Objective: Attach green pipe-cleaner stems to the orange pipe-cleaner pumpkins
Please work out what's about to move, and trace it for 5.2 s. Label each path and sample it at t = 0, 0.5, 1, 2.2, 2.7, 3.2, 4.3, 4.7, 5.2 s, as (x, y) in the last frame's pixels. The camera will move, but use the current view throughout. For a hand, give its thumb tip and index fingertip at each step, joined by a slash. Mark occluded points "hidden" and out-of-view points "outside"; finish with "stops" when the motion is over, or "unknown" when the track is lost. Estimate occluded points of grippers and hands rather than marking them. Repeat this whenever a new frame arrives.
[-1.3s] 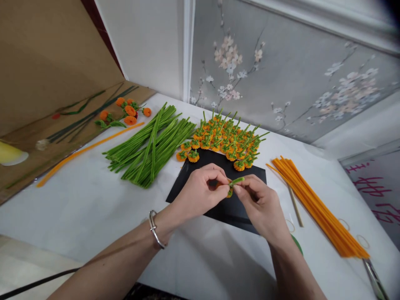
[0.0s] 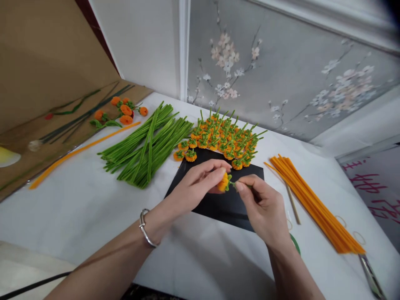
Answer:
orange pipe-cleaner pumpkin with green stem: (224, 182) (221, 195) (223, 190) (224, 194) (220, 199) (229, 204) (225, 189) (223, 188) (225, 192)
green floral tape roll: (293, 245) (290, 246) (291, 245) (289, 246) hidden hidden (300, 244) (289, 246) (276, 249)
left hand: (224, 170)/(232, 171) (229, 189)/(230, 192) (228, 185)/(231, 188) (230, 185)/(233, 191) (230, 193)/(227, 196) (234, 190)/(234, 196) (229, 180)/(230, 187) (227, 178)/(229, 188) (232, 189)/(230, 192)
right hand: (239, 185)/(236, 190) (236, 188)/(230, 192) (236, 187)/(236, 170) (235, 186)/(232, 187) (234, 188)/(231, 192) (236, 189)/(232, 193) (237, 184)/(233, 187) (236, 186)/(231, 189) (238, 188)/(235, 194)

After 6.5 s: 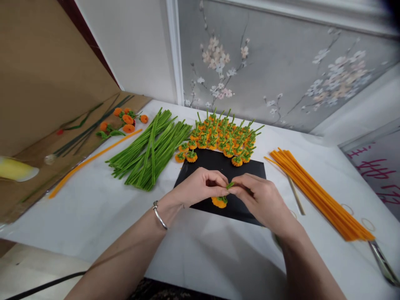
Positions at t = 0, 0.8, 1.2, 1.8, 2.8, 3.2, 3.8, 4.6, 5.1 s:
orange pipe-cleaner pumpkin with green stem: (219, 200) (219, 194) (218, 194) (220, 197) (227, 181) (225, 179) (225, 179) (228, 181) (228, 186)
green floral tape roll: (277, 240) (281, 235) (282, 235) (282, 234) hidden hidden (306, 229) stops
left hand: (232, 194)/(230, 196) (230, 189)/(229, 188) (228, 187)/(222, 186) (229, 191)/(228, 191) (238, 175)/(226, 174) (237, 170)/(233, 173) (235, 169)/(231, 172) (238, 175)/(229, 177) (244, 181)/(232, 180)
right hand: (233, 187)/(230, 191) (239, 183)/(241, 192) (242, 180)/(244, 189) (241, 182)/(244, 192) (244, 168)/(243, 177) (243, 168)/(245, 177) (242, 168)/(240, 176) (239, 172)/(235, 179) (237, 173)/(232, 175)

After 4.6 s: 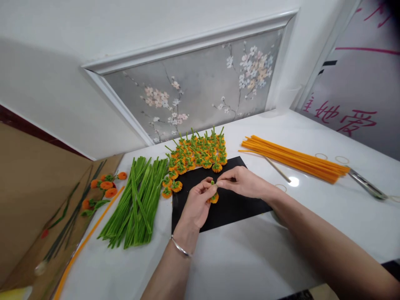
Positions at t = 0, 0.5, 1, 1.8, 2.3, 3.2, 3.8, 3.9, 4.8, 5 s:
orange pipe-cleaner pumpkin with green stem: (214, 197) (215, 201) (217, 204) (215, 201) (217, 204) (212, 202) (214, 206) (215, 205) (213, 199) (212, 201)
green floral tape roll: (292, 202) (292, 202) (288, 207) (279, 216) hidden hidden hidden hidden hidden hidden
left hand: (218, 187)/(213, 192) (225, 190)/(216, 194) (218, 188)/(220, 187) (220, 192)/(220, 188) (222, 193)/(223, 191) (219, 190)/(217, 189) (223, 196)/(216, 198) (223, 195)/(217, 196) (217, 183)/(219, 191) (218, 185)/(219, 190)

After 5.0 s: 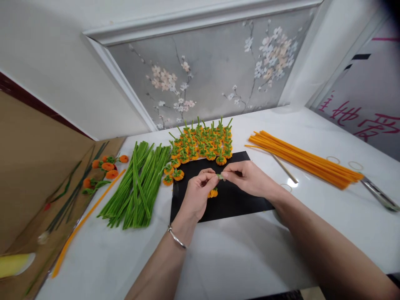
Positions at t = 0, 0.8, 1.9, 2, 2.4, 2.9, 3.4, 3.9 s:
orange pipe-cleaner pumpkin with green stem: (213, 193) (215, 197) (218, 199) (215, 199) (221, 199) (218, 198) (218, 192) (223, 192)
green floral tape roll: hidden (282, 214) (281, 217) (281, 216) (280, 217) (288, 210) (295, 204) (294, 203)
left hand: (221, 177)/(222, 182) (224, 184)/(220, 186) (226, 183)/(224, 182) (224, 183)/(222, 183) (223, 184)/(218, 186) (223, 179)/(217, 183) (222, 173)/(218, 180) (221, 178)/(222, 176)

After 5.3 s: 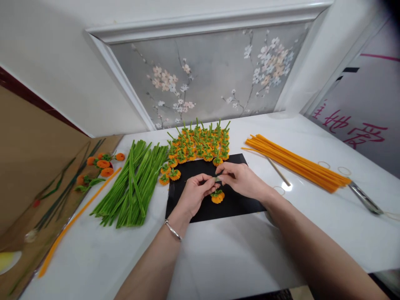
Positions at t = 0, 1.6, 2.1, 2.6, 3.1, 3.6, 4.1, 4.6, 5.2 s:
silver thread snips: (364, 198) (227, 191) (223, 191) (222, 190) (230, 188) (278, 180) (287, 182) (288, 187) (288, 187)
left hand: (219, 179)/(217, 182) (216, 177)/(216, 179) (220, 183)/(216, 183) (221, 183)/(218, 183) (216, 180)/(214, 180) (218, 180)/(217, 182) (219, 181)/(217, 182) (210, 175)/(207, 177) (214, 180)/(214, 186)
right hand: (224, 176)/(218, 176) (233, 187)/(233, 204) (226, 189)/(230, 203) (226, 188)/(226, 200) (236, 187)/(231, 191) (284, 183)/(282, 181) (284, 181)/(286, 180) (211, 183)/(214, 185) (212, 186)/(216, 195)

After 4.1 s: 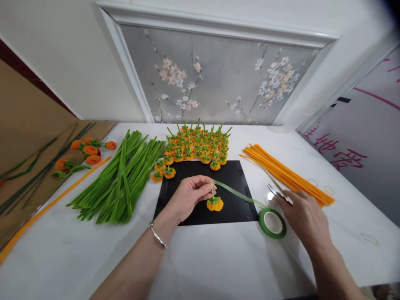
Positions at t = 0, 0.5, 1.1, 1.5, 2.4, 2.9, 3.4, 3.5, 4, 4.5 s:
orange pipe-cleaner pumpkin with green stem: (214, 203) (206, 196) (210, 204) (210, 206) (206, 201) (209, 198) (206, 193) (207, 193) (209, 195) (211, 189)
left hand: (217, 185)/(214, 187) (208, 178)/(204, 180) (211, 184)/(210, 190) (213, 188)/(211, 192) (208, 183)/(202, 190) (204, 175)/(210, 178) (199, 171)/(208, 174) (202, 174)/(208, 178) (205, 177)/(213, 185) (210, 180)/(212, 185)
right hand: (276, 193)/(278, 192) (207, 187)/(209, 189) (209, 190)/(211, 199) (206, 195)/(208, 201) (204, 192)/(201, 193) (209, 188)/(204, 189) (210, 189)/(208, 186) (210, 189)/(208, 186) (214, 185)/(207, 186) (210, 189)/(210, 184)

